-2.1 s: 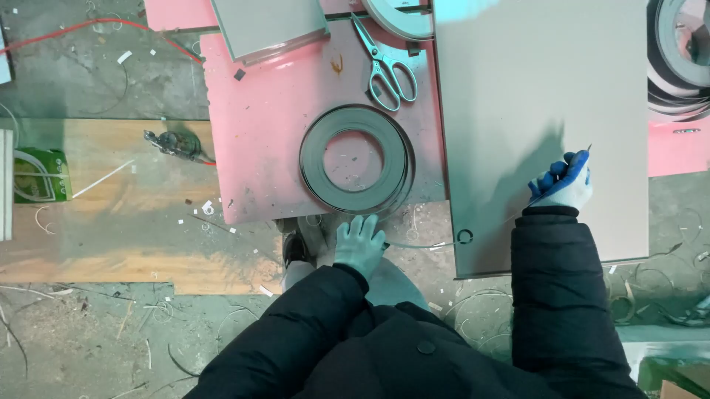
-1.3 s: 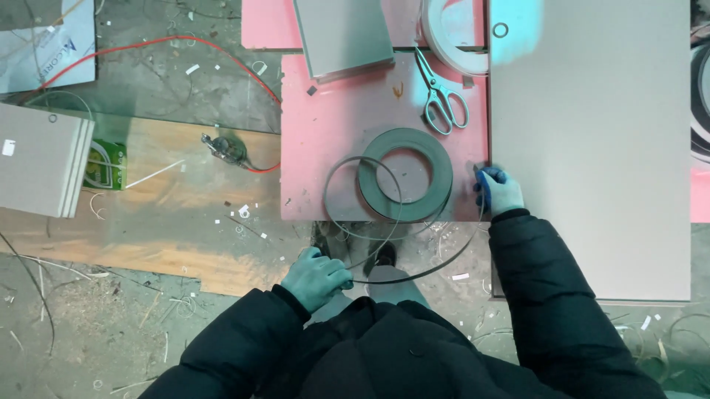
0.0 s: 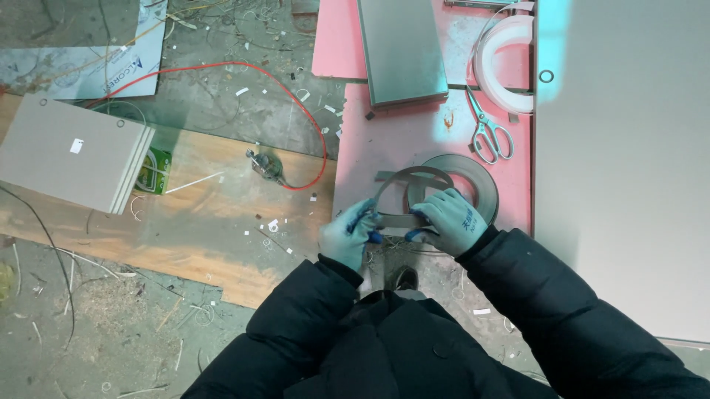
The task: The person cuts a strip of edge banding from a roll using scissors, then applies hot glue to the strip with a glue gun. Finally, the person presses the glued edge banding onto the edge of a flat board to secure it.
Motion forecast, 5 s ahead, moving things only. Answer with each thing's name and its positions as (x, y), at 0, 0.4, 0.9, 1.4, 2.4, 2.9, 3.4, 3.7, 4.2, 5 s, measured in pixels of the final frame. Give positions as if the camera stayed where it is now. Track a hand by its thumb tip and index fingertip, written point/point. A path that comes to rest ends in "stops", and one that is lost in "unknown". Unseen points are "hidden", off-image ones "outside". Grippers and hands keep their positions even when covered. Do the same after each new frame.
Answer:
grey edge banding strip: (397, 221) (395, 208) (390, 210) (391, 215) (389, 217) (378, 212) (336, 200) (324, 211) (321, 217) (349, 215)
left hand: (369, 215)/(366, 200) (373, 212)/(353, 181) (371, 211)/(359, 192) (382, 204)/(372, 199) (376, 203)/(368, 190) (338, 195)/(338, 192) (240, 182)/(243, 184) (212, 198)/(215, 200) (203, 206)/(206, 211) (239, 216)/(245, 213)
right hand: (407, 237)/(416, 210) (406, 224)/(412, 204) (403, 223)/(407, 208) (396, 225)/(401, 212) (388, 232)/(390, 216) (410, 225)/(416, 211) (426, 219)/(434, 206) (427, 218)/(434, 207) (436, 215)/(433, 206) (457, 208)/(462, 207)

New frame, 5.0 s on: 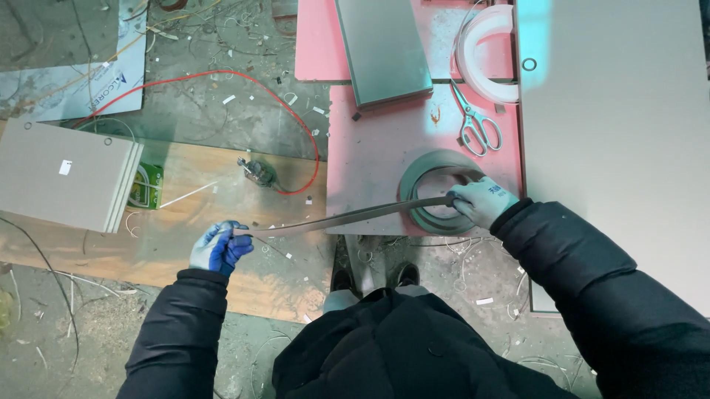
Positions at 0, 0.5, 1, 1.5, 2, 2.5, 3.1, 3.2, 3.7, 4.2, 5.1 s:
silver scissors: (474, 120) (474, 120) (474, 120) (474, 120) (474, 120) (474, 120) (463, 115) (463, 113) (515, 157) (435, 230) (420, 209)
grey edge banding strip: (342, 218) (363, 243) (350, 223) (322, 206) (315, 203) (320, 200) (325, 188) (324, 186) (378, 174) (383, 174) (387, 183)
left hand: (231, 228)/(237, 224) (274, 280)/(270, 282) (413, 224)/(399, 220) (424, 217)/(417, 215) (421, 214)/(419, 208) (422, 206)/(417, 200) (399, 185)/(402, 186) (396, 184)/(396, 182) (391, 174)/(393, 168) (383, 177)/(388, 173) (389, 185)/(393, 189)
right hand: (449, 203)/(454, 201) (459, 197)/(465, 197) (421, 216)/(427, 214) (423, 219)/(431, 215) (433, 216)/(433, 205) (430, 210)/(437, 204) (461, 132)/(476, 123) (462, 130)/(475, 114) (497, 188)/(500, 151) (421, 238)/(415, 232) (407, 221)/(402, 211)

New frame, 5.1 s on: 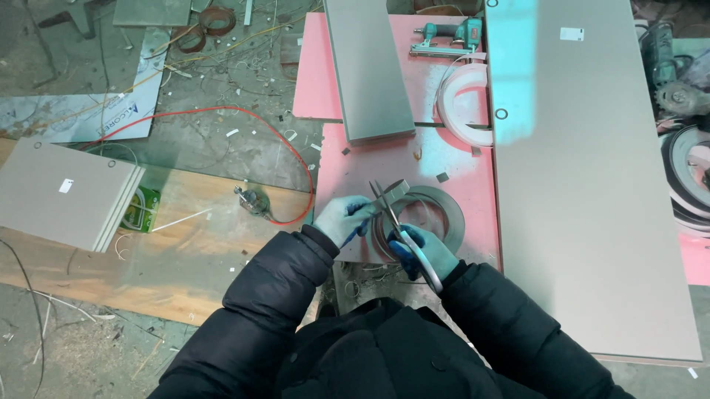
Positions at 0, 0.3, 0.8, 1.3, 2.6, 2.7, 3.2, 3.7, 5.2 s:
silver scissors: (402, 233) (400, 232) (400, 233) (403, 235) (481, 210) stops
grey edge banding strip: (372, 207) (371, 207) (374, 209) (372, 211) (279, 226) (294, 220) (298, 228) (354, 302) (335, 225)
left hand: (373, 209)/(377, 213) (374, 211)/(375, 218) (376, 211)/(377, 218) (377, 210)/(380, 214) (344, 234)/(343, 220) (352, 228)/(352, 212) (274, 227)/(284, 220) (323, 216)/(332, 208) (335, 208)/(321, 185)
right hand: (389, 243)/(385, 235) (388, 246)/(386, 236) (385, 240)/(387, 236) (387, 244)/(390, 242) (449, 227)/(457, 216) (415, 263)/(417, 252) (389, 282)/(392, 279) (372, 219)/(365, 205) (330, 239)/(330, 229)

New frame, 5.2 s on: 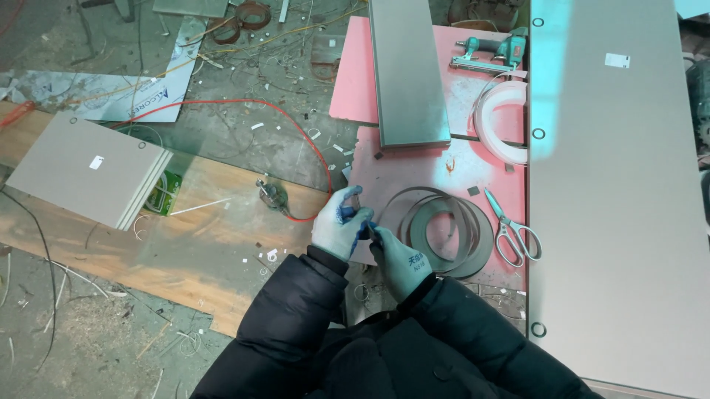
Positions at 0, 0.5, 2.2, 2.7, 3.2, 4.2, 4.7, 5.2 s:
silver scissors: (510, 228) (510, 228) (510, 228) (510, 228) (510, 228) (504, 223) (536, 223) (437, 271)
grey edge banding strip: (371, 227) (371, 234) (349, 259) (352, 205) (354, 201) (327, 203) (340, 199) (359, 197)
left hand: (373, 210)/(361, 186) (372, 218)/(360, 190) (283, 227)/(297, 227) (394, 256)/(384, 247) (399, 254)/(396, 245) (385, 234)/(382, 231) (384, 215)/(380, 211) (389, 212)/(388, 205)
right hand: (365, 241)/(365, 231) (369, 253)/(379, 257) (412, 253)/(415, 246) (402, 257)/(407, 251) (407, 259)/(413, 253) (503, 248)/(518, 234) (500, 240)/(522, 219) (414, 283)/(417, 270)

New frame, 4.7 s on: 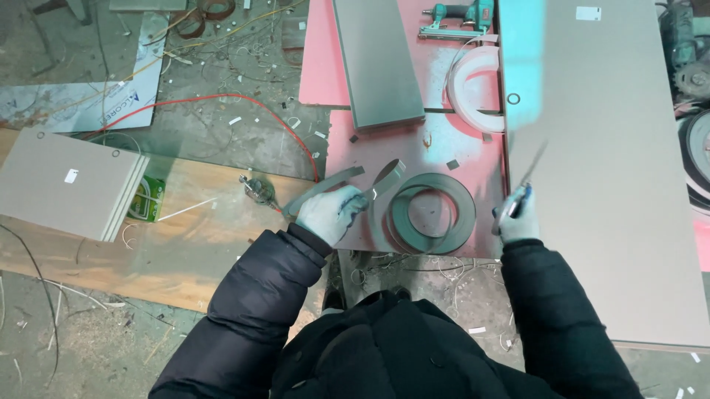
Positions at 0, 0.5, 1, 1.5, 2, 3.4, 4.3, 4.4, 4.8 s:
silver scissors: (519, 193) (416, 255) (398, 254) (392, 254) (390, 251) (462, 169) outside stops
grey edge banding strip: (316, 190) (337, 185) (324, 199) (330, 194) (350, 192) (174, 284) (204, 90) (194, 83) (192, 63)
bunch of grey edge banding strips: hidden hidden hidden hidden hidden hidden (176, 50) (165, 37) (174, 19)
left hand: (364, 202)/(360, 198) (369, 198)/(367, 190) (374, 207)/(373, 198) (379, 210)/(377, 202) (376, 209)/(376, 210) (177, 295)/(171, 294) (176, 118)/(178, 107) (171, 108)/(175, 97) (156, 95)/(164, 76)
right hand: (486, 214)/(506, 190) (400, 267)/(402, 253) (389, 260)/(389, 248) (389, 259)/(386, 247) (384, 251)/(392, 247) (474, 175)/(485, 163) (237, 131)/(232, 141) (226, 123)/(221, 133) (215, 119)/(210, 116)

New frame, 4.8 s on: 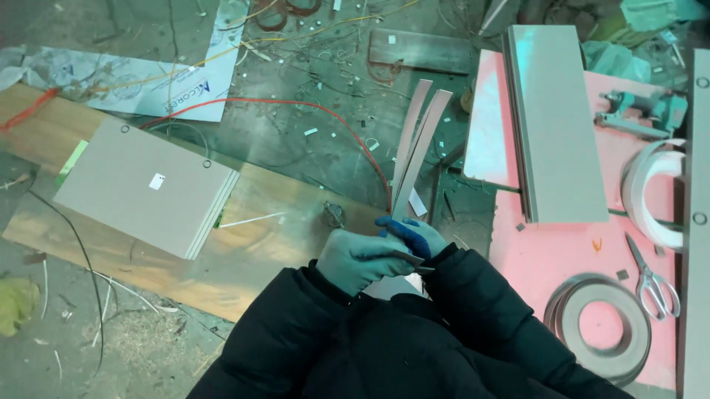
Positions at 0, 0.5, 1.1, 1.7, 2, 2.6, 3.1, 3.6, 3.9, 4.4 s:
metal glue spray gun with red hose: (334, 215) (334, 215) (334, 215) (334, 215) (334, 215) (379, 223) (351, 226) (343, 247) (347, 234) (348, 225)
grey edge banding strip: (404, 188) (400, 165) (229, 152) (309, 223) (318, 213) (307, 233) (303, 223) (307, 225) (310, 214) (308, 212)
bunch of grey edge banding strips: (419, 155) (426, 135) (572, 119) (549, 165) hidden hidden hidden hidden hidden hidden
left hand: (396, 265)/(407, 243) (353, 194)/(356, 176) (205, 148)/(215, 141) (253, 241)/(250, 233) (272, 236)/(270, 231) (271, 253)/(272, 257) (281, 245)/(280, 252) (288, 248)/(286, 251) (288, 244)/(288, 244) (293, 241)/(295, 241)
right hand: (387, 230)/(377, 219) (391, 200)/(378, 202) (550, 167)/(546, 170) (491, 141)/(495, 131) (414, 211)/(421, 202) (385, 234)/(387, 219) (366, 228)/(362, 227) (335, 247)/(338, 244) (341, 238)/(340, 234) (343, 230)/(341, 223)

